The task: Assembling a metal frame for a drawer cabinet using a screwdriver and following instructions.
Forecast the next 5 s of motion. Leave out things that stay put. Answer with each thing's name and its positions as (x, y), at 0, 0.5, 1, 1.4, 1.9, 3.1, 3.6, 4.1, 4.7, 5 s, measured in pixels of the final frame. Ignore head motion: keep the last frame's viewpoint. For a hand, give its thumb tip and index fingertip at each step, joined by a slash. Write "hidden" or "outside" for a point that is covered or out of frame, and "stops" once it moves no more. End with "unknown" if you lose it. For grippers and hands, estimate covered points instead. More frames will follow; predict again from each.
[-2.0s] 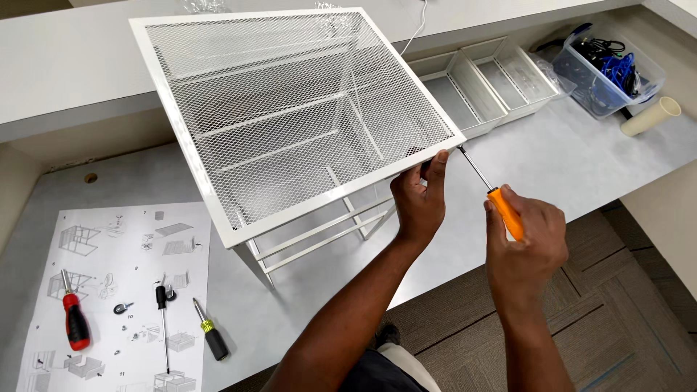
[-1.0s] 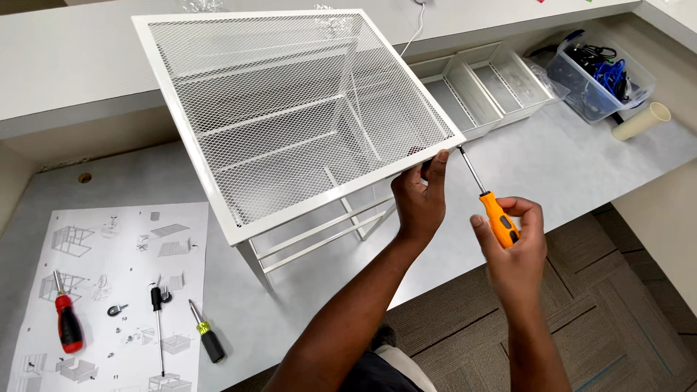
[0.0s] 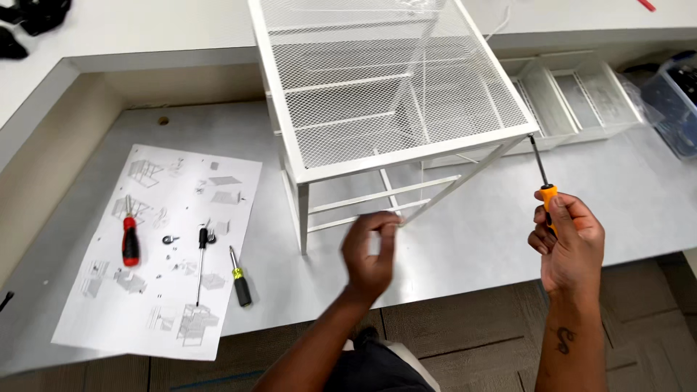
orange-handled screwdriver: (548, 194) (555, 196) (509, 247) (483, 268) (411, 292) (337, 299) (322, 295) (311, 296) (369, 307) (375, 307)
white metal cabinet frame with mesh top: (387, 109) (387, 110) (386, 127) (383, 119) (393, 108) (385, 120) stops
small metal screw: hidden hidden hidden hidden hidden hidden hidden (242, 243) (318, 256) (327, 258)
left hand: (390, 220)/(396, 217) (305, 199)/(320, 185) (321, 227)/(330, 222) (315, 222)/(328, 222) (296, 250)/(305, 217) (166, 276)/(165, 275) (181, 272)/(167, 261) (236, 237)/(232, 234) (314, 247)/(307, 246) (322, 250)/(316, 249)
right hand: (554, 198)/(543, 203) (559, 201)/(551, 210) (518, 254)/(503, 252) (492, 276)/(475, 269) (418, 299)/(406, 293) (339, 303)/(336, 304) (325, 298)/(323, 300) (311, 304)/(313, 298) (367, 322)/(369, 303) (376, 322)/(378, 301)

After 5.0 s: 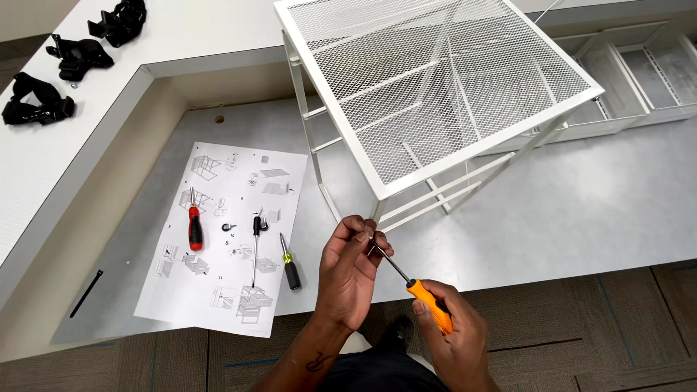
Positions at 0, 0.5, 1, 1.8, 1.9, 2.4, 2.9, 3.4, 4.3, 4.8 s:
orange-handled screwdriver: (419, 292) (422, 284) (422, 266) (418, 259) (415, 259) (418, 271) (428, 281) (435, 286) (429, 287) (419, 284)
white metal cabinet frame with mesh top: (430, 103) (430, 103) (430, 103) (415, 95) (415, 94) (415, 100) (410, 109) (413, 110) (412, 107) (409, 104)
small metal screw: (372, 242) (383, 231) (386, 214) (378, 195) (374, 194) (378, 200) (383, 209) (388, 212) (389, 211) (388, 206)
left hand: (368, 234)/(362, 233) (374, 218)/(367, 222) (379, 200)/(367, 200) (368, 197)/(366, 171) (368, 197)/(368, 169) (369, 201)/(363, 167) (377, 210)/(368, 175) (381, 213)/(374, 179) (382, 211)/(375, 180) (379, 206)/(372, 176)
right hand: (420, 305)/(422, 287) (420, 297)/(424, 276) (421, 280)/(423, 260) (412, 277)/(424, 253) (410, 279)/(426, 255) (416, 288)/(431, 269) (416, 299)/(439, 277) (426, 302)/(450, 289) (423, 303)/(438, 287) (407, 290)/(431, 284)

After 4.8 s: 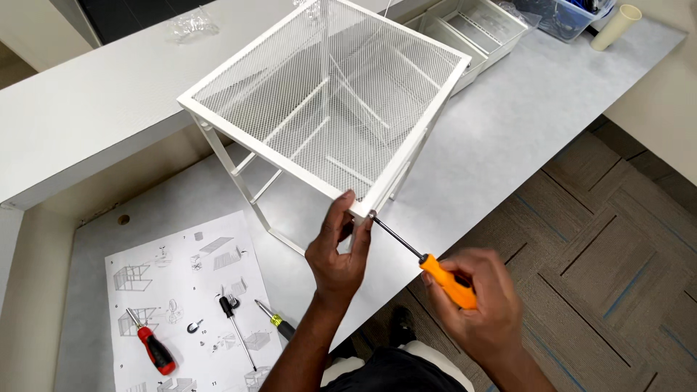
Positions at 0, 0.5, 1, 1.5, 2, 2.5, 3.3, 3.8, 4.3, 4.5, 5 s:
orange-handled screwdriver: (433, 268) (437, 259) (434, 261) (443, 259) (434, 264) (429, 259) (422, 268) (421, 263) (424, 257) stops
left hand: (365, 221)/(348, 198) (365, 223)/(347, 201) (367, 222)/(349, 201) (369, 223)/(353, 202) (366, 214)/(352, 194) (359, 206)/(353, 189) (366, 208)/(355, 194) (364, 204)/(351, 190) (366, 203)/(355, 190) (364, 202)/(353, 189) (369, 206)/(358, 192)
right hand: (427, 279)/(443, 262) (432, 269)/(443, 255) (430, 272)/(434, 261) (446, 265)/(447, 249) (425, 287)/(429, 267) (424, 270)/(436, 261) (432, 259)/(422, 261) (424, 259)/(414, 268) (427, 262)/(429, 238) (433, 247)/(415, 251) (430, 270)/(434, 244)

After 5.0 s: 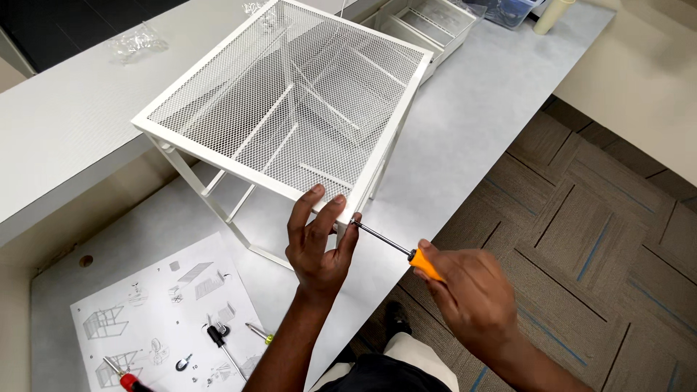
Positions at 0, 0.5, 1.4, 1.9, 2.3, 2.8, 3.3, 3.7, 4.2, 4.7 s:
orange-handled screwdriver: (418, 259) (420, 260) (414, 258) (416, 258) (413, 264) (405, 249) (384, 237) (403, 227) (499, 174) (470, 86)
white metal cabinet frame with mesh top: (289, 128) (289, 129) (292, 128) (294, 128) (299, 128) (295, 132) (303, 131) (314, 137) (352, 136) (341, 134)
left hand: (352, 214)/(339, 202) (351, 214)/(339, 201) (350, 212)/(339, 199) (350, 211)/(342, 199) (354, 225)/(345, 205) (187, 142)/(178, 120) (157, 93)/(173, 106) (182, 118)/(208, 128) (251, 179)/(272, 189) (357, 201)/(342, 189)
right hand: (422, 271)/(423, 244) (422, 279)/(425, 247) (421, 252)/(404, 271) (420, 251)/(415, 273) (413, 273)/(401, 279) (374, 260)/(390, 266) (349, 239)/(370, 246) (374, 219)/(390, 231) (480, 155)/(476, 176) (461, 70)/(456, 88)

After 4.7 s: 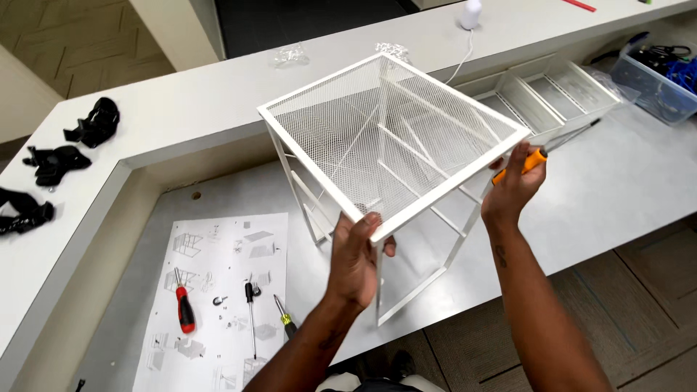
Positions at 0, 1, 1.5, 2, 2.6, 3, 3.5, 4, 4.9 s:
orange-handled screwdriver: (536, 158) (465, 90) (442, 79) (452, 120) (468, 203) (424, 305) (387, 345) (372, 341) (374, 311)
white metal cabinet frame with mesh top: (392, 161) (349, 144) (335, 127) (348, 125) (342, 135) stops
left hand: (376, 217)/(374, 205) (409, 173)/(378, 162) (400, 142)/(381, 154) (421, 147)/(391, 146) (379, 236)/(364, 227) (269, 312)/(267, 309) (239, 324)/(233, 315) (243, 318)/(237, 311) (344, 260)/(348, 258)
right hand: (529, 140)/(521, 156) (456, 80)/(449, 83) (432, 72)/(427, 73) (439, 114)/(433, 120) (455, 196)/(444, 198) (418, 294)/(408, 302) (374, 343)/(374, 354) (361, 339)/(358, 342) (371, 316)/(370, 286)

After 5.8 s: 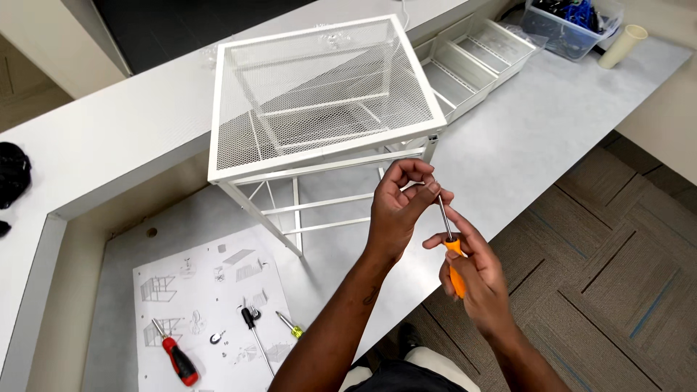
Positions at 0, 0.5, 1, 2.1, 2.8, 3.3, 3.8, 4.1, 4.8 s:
orange-handled screwdriver: (453, 248) (453, 232) (453, 226) (451, 208) (467, 203) (458, 200) (458, 198) (476, 189) (488, 182)
small metal screw: (436, 188) (439, 169) (439, 163) (436, 145) (439, 147) (436, 143) (436, 142) (441, 139) (457, 131)
left hand: (434, 187)/(429, 175) (414, 161)/(407, 138) (419, 147)/(429, 128) (420, 142)/(426, 131) (419, 143)/(427, 132) (421, 141)/(427, 129) (422, 140)/(428, 127) (427, 138)/(433, 125) (445, 131)/(450, 117)
right hand: (451, 249)/(446, 208) (454, 238)/(450, 198) (452, 233)/(448, 191) (452, 211)/(446, 176) (467, 222)/(472, 198) (458, 212)/(479, 200) (456, 211)/(476, 207) (497, 189)/(489, 199) (492, 194)/(519, 188)

